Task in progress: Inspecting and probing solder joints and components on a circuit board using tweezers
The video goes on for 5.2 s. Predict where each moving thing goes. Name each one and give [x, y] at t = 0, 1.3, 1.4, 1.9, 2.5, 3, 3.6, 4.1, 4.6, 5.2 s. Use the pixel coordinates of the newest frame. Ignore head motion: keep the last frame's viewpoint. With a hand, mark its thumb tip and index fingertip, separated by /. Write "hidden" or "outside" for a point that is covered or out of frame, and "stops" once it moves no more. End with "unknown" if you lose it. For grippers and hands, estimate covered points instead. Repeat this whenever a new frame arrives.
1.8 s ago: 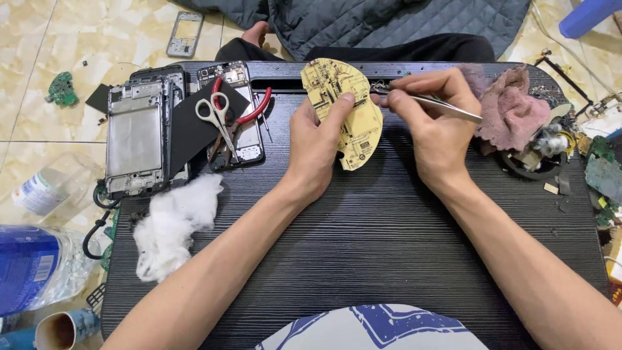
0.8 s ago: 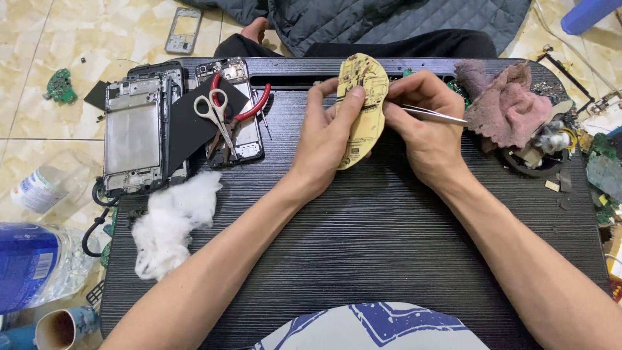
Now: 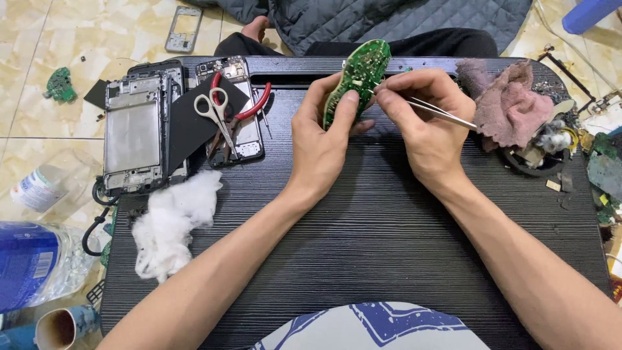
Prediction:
yellow and green circuit board: [358, 87] [348, 106] [351, 107] [347, 109] [347, 112] stops
metal tweezers: [425, 107] [450, 96] [442, 99] [431, 100] [426, 96] [422, 98] stops
left hand: [354, 99]/[351, 73] [354, 101]/[346, 82] [355, 100]/[349, 80] [344, 98]/[342, 83] [344, 97]/[346, 95] [344, 99]/[355, 96] [345, 100]/[350, 97] [345, 99]/[347, 98] [346, 101]/[358, 97] [346, 100]/[354, 95]
right hand: [383, 97]/[392, 86] [418, 81]/[425, 72] [411, 87]/[413, 78] [388, 101]/[394, 83] [386, 97]/[393, 91] [379, 102]/[391, 96] [374, 105]/[390, 99] [376, 102]/[392, 101] stops

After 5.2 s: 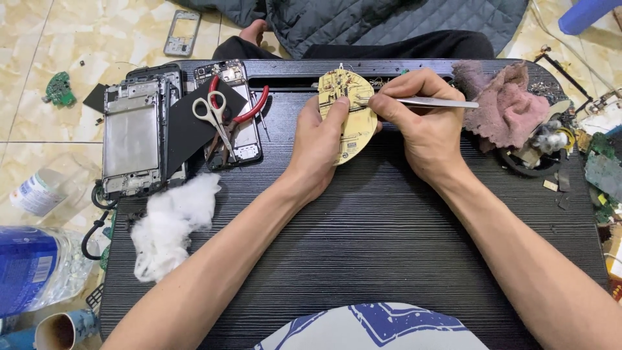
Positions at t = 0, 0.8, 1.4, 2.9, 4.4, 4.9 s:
yellow and green circuit board: [347, 115] [348, 115] [345, 110] [339, 103] stops
metal tweezers: [420, 101] [423, 102] [416, 106] [408, 120] [400, 125] [399, 130]
left hand: [343, 102]/[352, 96] [345, 101]/[355, 95] [341, 101]/[338, 87] [342, 104]/[332, 83] stops
right hand: [376, 102]/[392, 102] [378, 102]/[396, 101] [371, 106]/[387, 104] [367, 109]/[390, 116] [363, 114]/[382, 117] [362, 114]/[379, 120]

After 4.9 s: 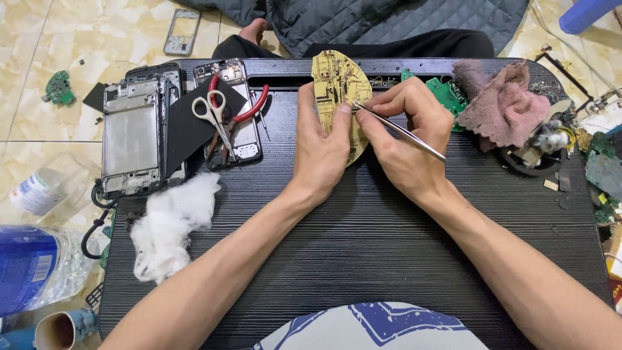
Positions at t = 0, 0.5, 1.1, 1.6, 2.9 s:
yellow and green circuit board: [342, 106] [341, 107] [340, 107] [340, 107] [351, 97]
metal tweezers: [399, 130] [394, 135] [393, 136] [397, 131] [414, 122]

